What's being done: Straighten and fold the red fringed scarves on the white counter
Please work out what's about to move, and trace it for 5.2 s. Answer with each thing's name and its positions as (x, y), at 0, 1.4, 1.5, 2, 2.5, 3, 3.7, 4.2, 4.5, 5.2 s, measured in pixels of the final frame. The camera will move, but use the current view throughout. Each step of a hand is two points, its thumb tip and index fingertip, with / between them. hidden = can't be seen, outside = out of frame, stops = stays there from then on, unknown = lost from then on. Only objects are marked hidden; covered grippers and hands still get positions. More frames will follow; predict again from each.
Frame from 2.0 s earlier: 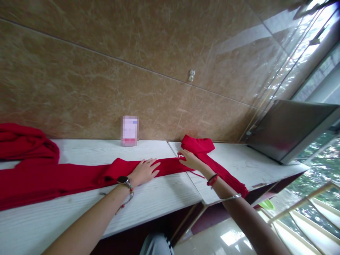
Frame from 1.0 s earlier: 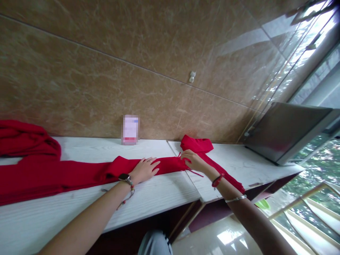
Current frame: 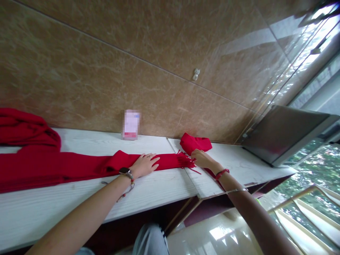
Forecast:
left hand: (158, 165)/(160, 159) (157, 165)/(160, 159) (157, 165)/(160, 159) (159, 167)/(162, 162) (159, 167)/(161, 165) (157, 168)/(161, 164) (153, 162)/(158, 165) (151, 165)/(159, 169) (154, 169)/(161, 170) (157, 169)/(163, 161)
right hand: (195, 160)/(193, 163) (186, 165)/(181, 164) (192, 163)/(187, 164) (181, 161)/(177, 161) unknown

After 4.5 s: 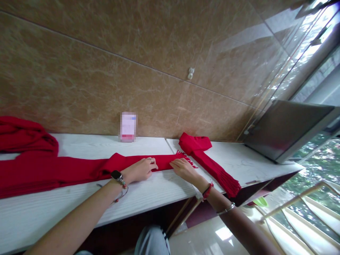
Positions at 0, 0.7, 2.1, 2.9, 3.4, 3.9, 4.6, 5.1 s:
left hand: (151, 170)/(158, 171) (155, 170)/(161, 162) (153, 172)/(160, 167) (159, 177)/(164, 170) (159, 176)/(164, 169) (153, 174)/(157, 171) (151, 175)/(156, 171) (151, 176)/(156, 171)
right hand: (173, 169)/(170, 167) (175, 160)/(170, 159) (183, 167)/(177, 164) (180, 156)/(176, 153) (187, 162)/(181, 163) (190, 157)/(186, 157) (185, 153)/(182, 154) (184, 153)/(181, 154)

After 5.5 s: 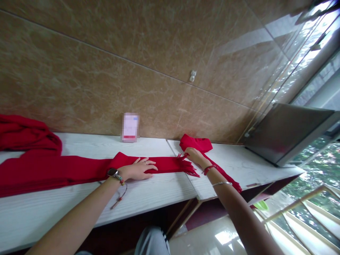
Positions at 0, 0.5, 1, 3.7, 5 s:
right hand: (187, 155)/(184, 156) (188, 157)/(186, 159) (195, 163)/(192, 165) (188, 164)/(186, 159) (187, 159)/(184, 158)

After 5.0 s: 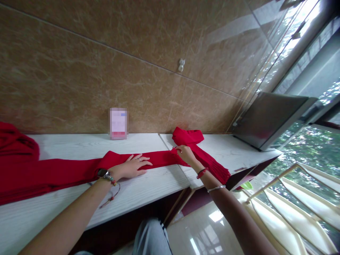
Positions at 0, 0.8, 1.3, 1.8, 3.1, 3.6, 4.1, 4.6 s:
right hand: (178, 151)/(176, 151) (177, 154)/(175, 155) (176, 153)/(173, 153) (171, 153)/(168, 152) (184, 158)/(181, 156) (188, 159)/(184, 156) (186, 157)/(182, 156) (187, 161)/(182, 156)

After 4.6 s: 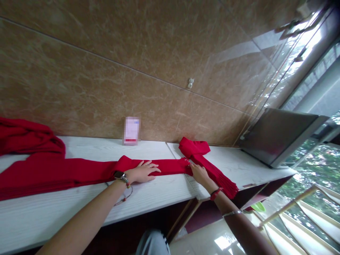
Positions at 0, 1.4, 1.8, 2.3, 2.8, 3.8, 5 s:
left hand: (155, 179)/(161, 174) (154, 179)/(161, 174) (154, 179)/(161, 173) (151, 171)/(153, 163) (156, 173)/(159, 173) (156, 171)/(157, 172) (151, 173)/(159, 176)
right hand: (195, 171)/(189, 166) (193, 172)/(184, 166) (183, 168)/(177, 160) (166, 168)/(164, 161) (174, 169)/(170, 167) (168, 173)/(165, 173) (170, 175)/(165, 175)

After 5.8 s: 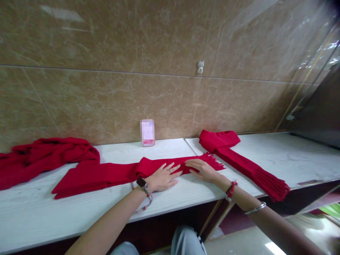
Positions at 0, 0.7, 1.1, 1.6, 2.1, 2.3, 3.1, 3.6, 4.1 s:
left hand: (176, 182)/(182, 173) (170, 174)/(171, 164) (168, 175)/(170, 164) (160, 170)/(165, 170) (160, 169)/(165, 171) (159, 169)/(165, 172) (163, 172)/(168, 170) (162, 171)/(166, 173) (165, 178)/(167, 168)
right hand: (189, 172)/(183, 169) (181, 166)/(177, 158) (174, 170)/(171, 161) (173, 172)/(170, 170) (174, 170)/(170, 170) (175, 171)/(169, 171) (179, 173)/(171, 172) (180, 174)/(173, 173) (180, 177)/(171, 173)

